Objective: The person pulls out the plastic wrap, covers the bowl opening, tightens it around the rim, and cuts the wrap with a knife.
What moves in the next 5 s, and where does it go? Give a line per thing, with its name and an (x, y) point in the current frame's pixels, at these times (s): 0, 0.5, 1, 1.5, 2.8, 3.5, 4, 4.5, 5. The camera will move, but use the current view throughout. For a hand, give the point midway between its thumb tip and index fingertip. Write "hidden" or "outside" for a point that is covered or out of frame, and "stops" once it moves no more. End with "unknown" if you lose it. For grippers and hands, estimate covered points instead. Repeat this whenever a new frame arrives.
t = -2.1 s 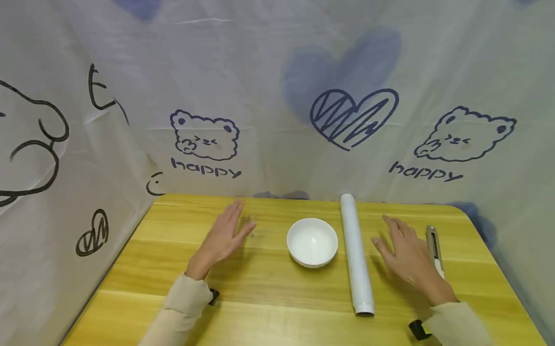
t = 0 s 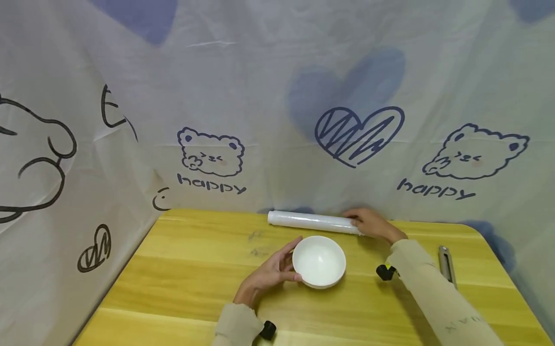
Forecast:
left hand: (299, 252) (303, 245) (278, 220) (286, 220) (291, 220) (311, 223) stops
right hand: (341, 217) (338, 214) (344, 219) (347, 222) (350, 215) (349, 209) (350, 213) (339, 218) (337, 216)

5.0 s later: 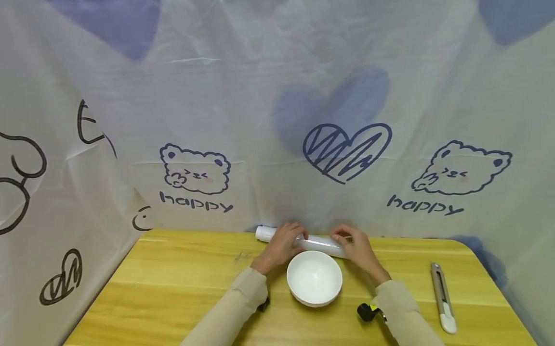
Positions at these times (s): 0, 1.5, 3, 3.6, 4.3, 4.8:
roll of plastic wrap: (311, 243) (316, 248) (313, 254) (317, 256) (314, 247) (313, 240)
left hand: (302, 240) (286, 242) (282, 236) (276, 241) (270, 226) (268, 213)
right hand: (327, 232) (310, 234) (324, 239) (338, 240) (340, 225) (342, 215)

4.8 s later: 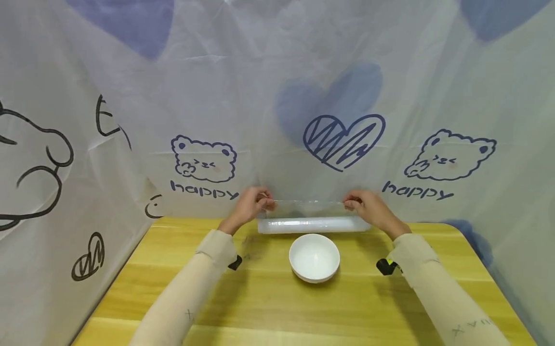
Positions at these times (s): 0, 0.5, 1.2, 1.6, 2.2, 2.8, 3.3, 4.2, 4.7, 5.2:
roll of plastic wrap: (313, 225) (309, 227) (313, 228) (313, 223) (312, 231) (313, 238) stops
left hand: (271, 201) (270, 193) (271, 184) (271, 177) (271, 173) (268, 203) (264, 256) (272, 303) (273, 288) (274, 269)
right hand: (340, 202) (343, 193) (348, 180) (351, 174) (353, 172) (365, 207) (367, 262) (358, 303) (351, 294) (342, 270)

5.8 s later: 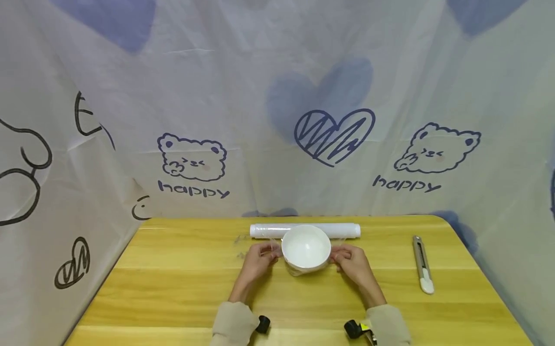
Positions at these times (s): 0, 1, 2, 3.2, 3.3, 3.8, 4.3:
white bowl: (306, 248) (306, 247) (299, 254) (294, 257) stops
roll of plastic wrap: (305, 231) (304, 230) (319, 244) (324, 272) (324, 272) (330, 265) (336, 259)
left hand: (277, 248) (286, 256) (289, 257) (280, 255) stops
right hand: (329, 249) (348, 222) (335, 250) (321, 252) (319, 253) (325, 245) (328, 238)

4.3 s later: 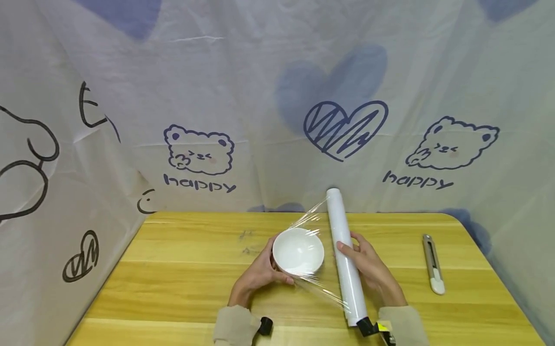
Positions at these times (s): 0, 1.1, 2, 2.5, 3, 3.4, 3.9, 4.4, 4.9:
roll of plastic wrap: (345, 257) (354, 264) (356, 269) stops
gray and white utility knife: (433, 263) (433, 263) (433, 263) (433, 263) (427, 250) (372, 233) (361, 230) (350, 229) (335, 222)
left hand: (287, 251) (286, 251) (283, 250) (284, 250) (284, 249) (284, 250) (284, 249) (279, 231) (319, 224)
right hand: (336, 235) (344, 244) (349, 251) (390, 238) (408, 244) (364, 233) (360, 237) (339, 229) (330, 228)

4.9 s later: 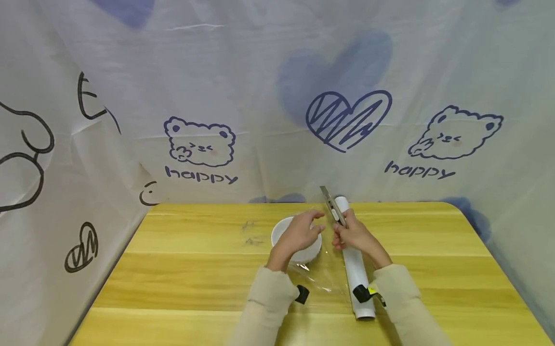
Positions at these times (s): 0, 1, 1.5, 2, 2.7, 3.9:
gray and white utility knife: (337, 213) (350, 216) (347, 212) (350, 220) (356, 234) (359, 264)
left hand: (321, 215) (329, 203) stops
right hand: (332, 220) (345, 211) (344, 212) (345, 219) (352, 233) (358, 263)

